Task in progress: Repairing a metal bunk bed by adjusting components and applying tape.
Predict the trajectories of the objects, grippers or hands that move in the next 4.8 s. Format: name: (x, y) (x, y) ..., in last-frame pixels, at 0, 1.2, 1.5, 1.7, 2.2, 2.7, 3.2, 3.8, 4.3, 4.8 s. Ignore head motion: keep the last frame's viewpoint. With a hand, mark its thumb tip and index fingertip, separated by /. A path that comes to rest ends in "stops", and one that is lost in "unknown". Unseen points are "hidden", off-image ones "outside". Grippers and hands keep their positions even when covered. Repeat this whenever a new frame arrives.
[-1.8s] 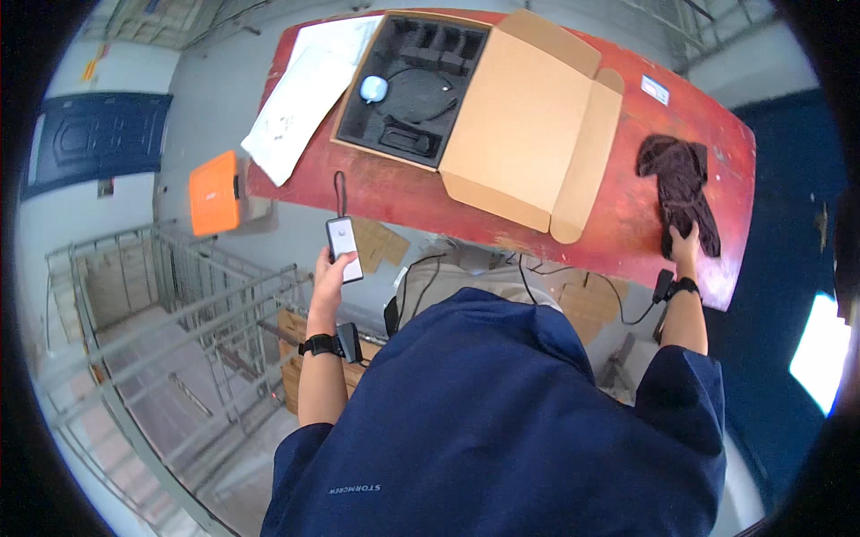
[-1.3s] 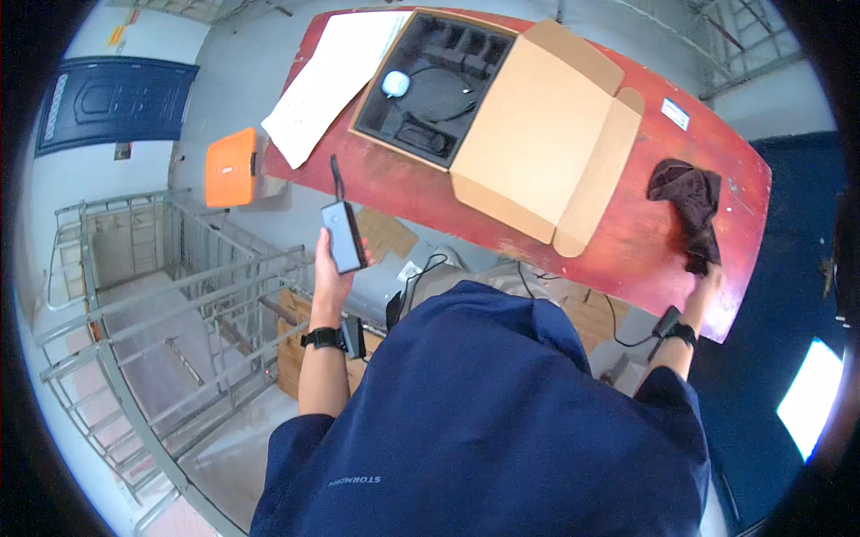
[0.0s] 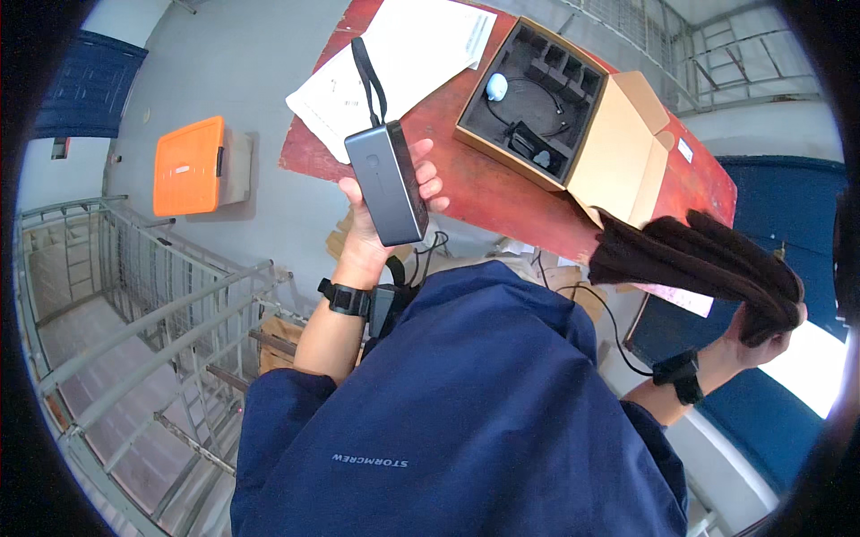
black power bank with strap: (388, 183) (423, 149) (343, 175) hidden hidden hidden hidden hidden hidden hidden
dark brown cloth: (705, 264) (692, 201) (666, 134) (644, 89) (371, 21) (216, 0) outside outside outside outside
left hand: (327, 184)/(426, 139) (436, 155)/(400, 125) (254, 130)/(240, 109) (81, 328)/(60, 268) (50, 301)/(45, 274) (118, 173)/(115, 158) (143, 89)/(148, 85) (149, 40)/(154, 39) (145, 15)/(147, 14) (145, 8)/(147, 6)
right hand: (789, 319)/(793, 295) (775, 207)/(761, 185) (786, 147)/(767, 118) (788, 76)/(754, 32) outside outside outside outside outside outside

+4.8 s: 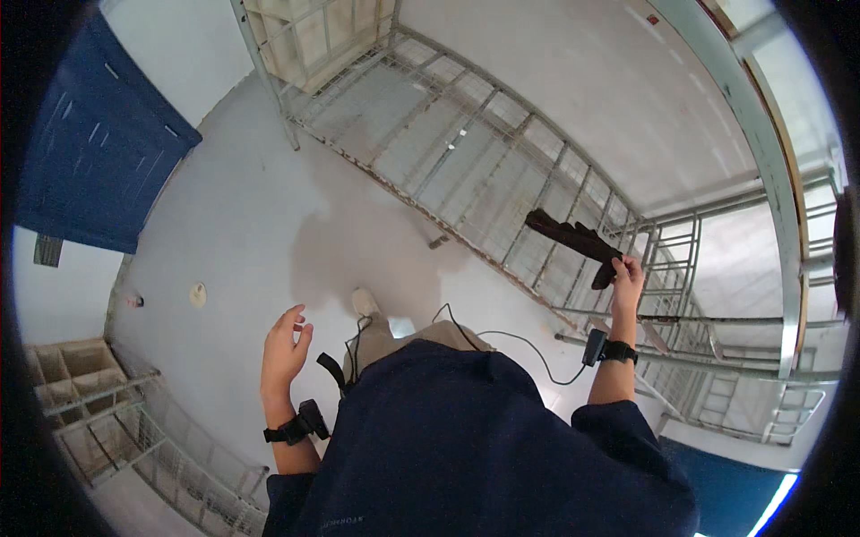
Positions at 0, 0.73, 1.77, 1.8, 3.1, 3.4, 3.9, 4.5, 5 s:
dark brown cloth: (578, 240) (490, 216) (336, 77) (332, 72) (319, 57) stops
left hand: (308, 323)/(302, 303) (267, 244)/(260, 232) (189, 180)/(187, 173) (186, 180)/(185, 172) (179, 89)/(184, 83) (216, 75)/(223, 78) (262, 64)/(264, 70) stops
right hand: (616, 254)/(617, 255) (507, 162)/(511, 165) (354, 90)/(355, 95) (345, 87)/(346, 92) (267, 73)/(270, 80) (260, 73)/(261, 81) (248, 75)/(249, 81) (260, 72)/(256, 79) (261, 69)/(262, 73)

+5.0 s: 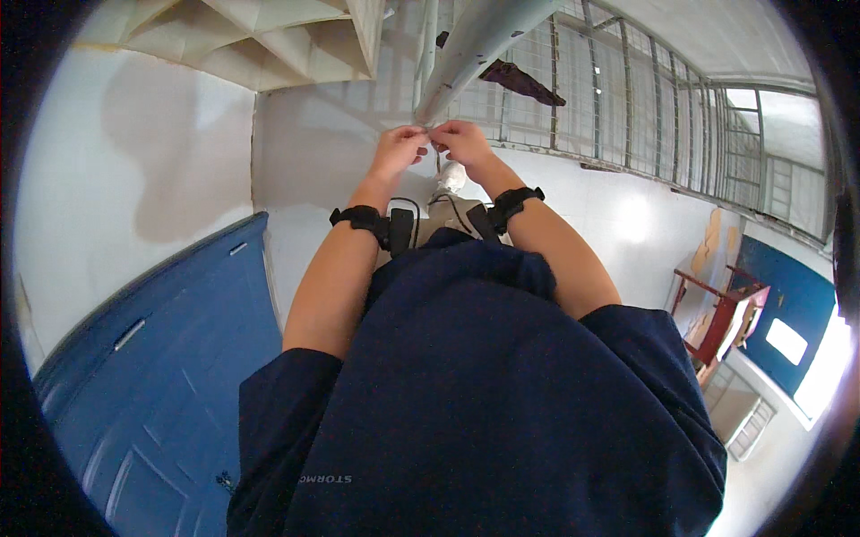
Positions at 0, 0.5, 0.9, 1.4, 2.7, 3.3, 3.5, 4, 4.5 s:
left hand: (427, 128)/(428, 131) (420, 149)/(420, 162) (431, 154)/(429, 167) (428, 151)/(426, 165) (427, 155)/(419, 165) (432, 126)/(432, 129) (423, 122)/(425, 127) (434, 123)/(427, 125) (428, 115)/(422, 118)
right hand: (432, 131)/(430, 132) (433, 128)/(434, 132) (434, 126)/(436, 129) (436, 129)/(437, 137) (441, 117)/(437, 122) (437, 124)/(434, 128) (438, 124)/(434, 129) (544, 211)/(542, 211) (461, 362)/(461, 367)

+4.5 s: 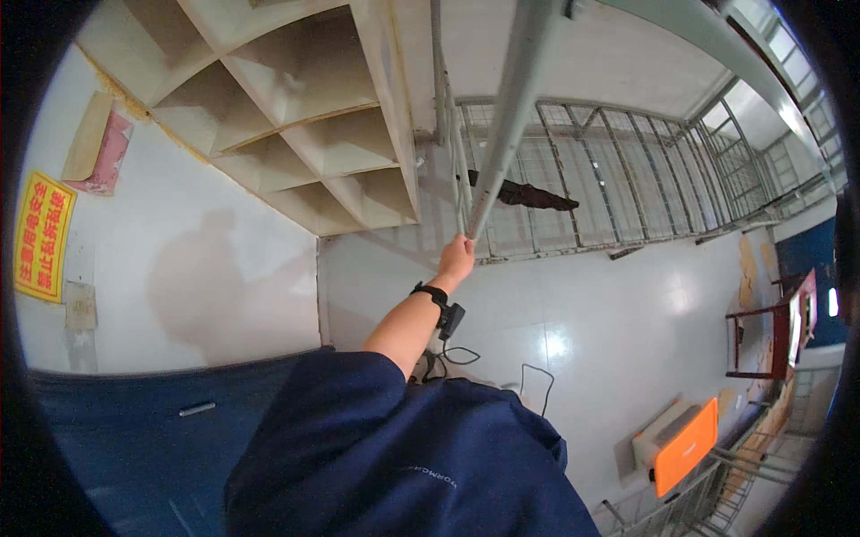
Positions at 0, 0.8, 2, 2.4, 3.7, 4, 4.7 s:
left hand: (469, 234)/(464, 239) (462, 266)/(458, 275) (663, 363)/(658, 360) (656, 449)/(653, 445) outside outside outside
right hand: (538, 462)/(538, 467) (593, 448)/(589, 449) (517, 494)/(516, 489) (503, 411)/(498, 405) (419, 529)/(425, 525) outside outside

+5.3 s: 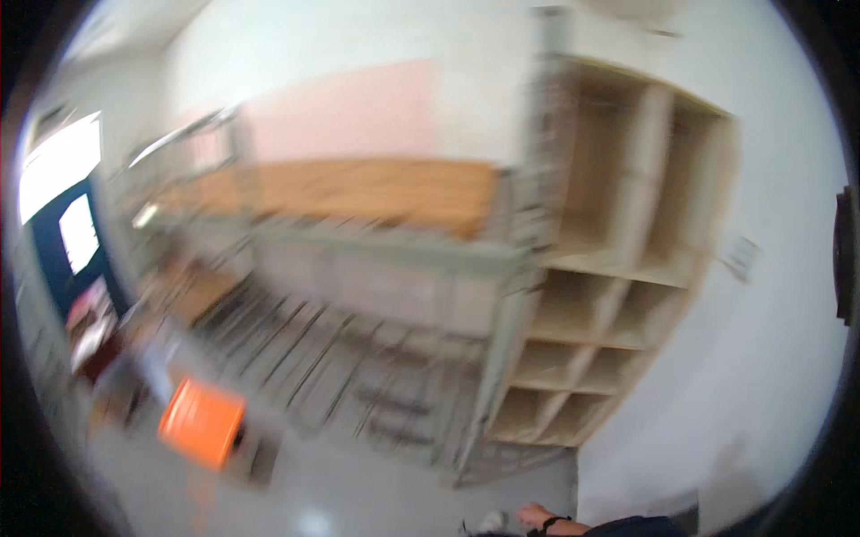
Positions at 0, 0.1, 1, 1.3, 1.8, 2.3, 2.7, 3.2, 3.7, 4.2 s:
right hand: (522, 510)/(524, 515) (518, 512)/(518, 516) (363, 492)/(370, 493) (275, 471)/(280, 472) (245, 501)/(251, 503) (180, 481)/(184, 483) (199, 487)/(203, 490) (133, 435)/(136, 437) (122, 429)/(124, 432) (85, 400)/(86, 403)

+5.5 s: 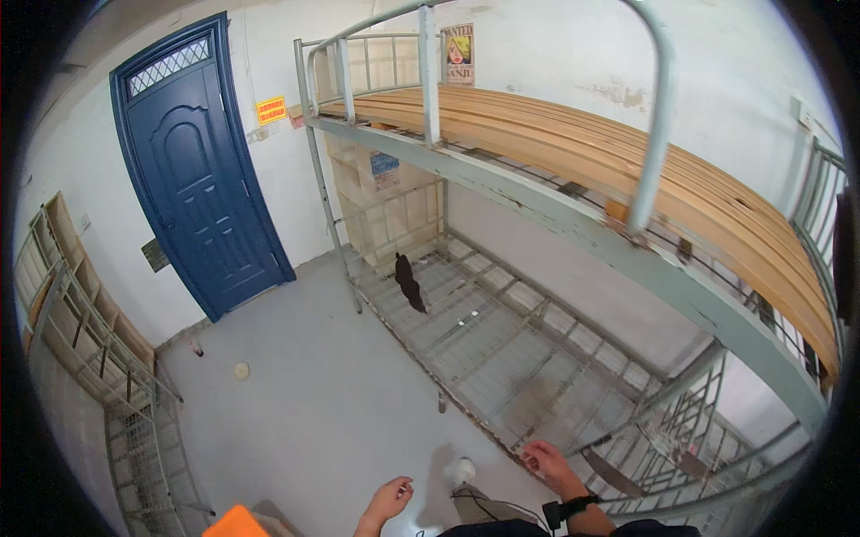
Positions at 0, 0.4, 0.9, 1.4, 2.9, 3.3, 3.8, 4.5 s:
left hand: (410, 487)/(410, 479) (366, 422)/(366, 417) (340, 353)/(342, 350) (348, 316)/(349, 315) (400, 337)/(400, 335) (408, 325)/(406, 324) (395, 262)/(394, 261) (405, 244)/(404, 240)
right hand: (528, 442)/(524, 446) (486, 326)/(482, 330) (426, 217)/(437, 196) (404, 177)/(412, 177) (501, 340)/(507, 343) (502, 327)/(507, 328) (471, 279)/(474, 269) (469, 286)/(473, 274)

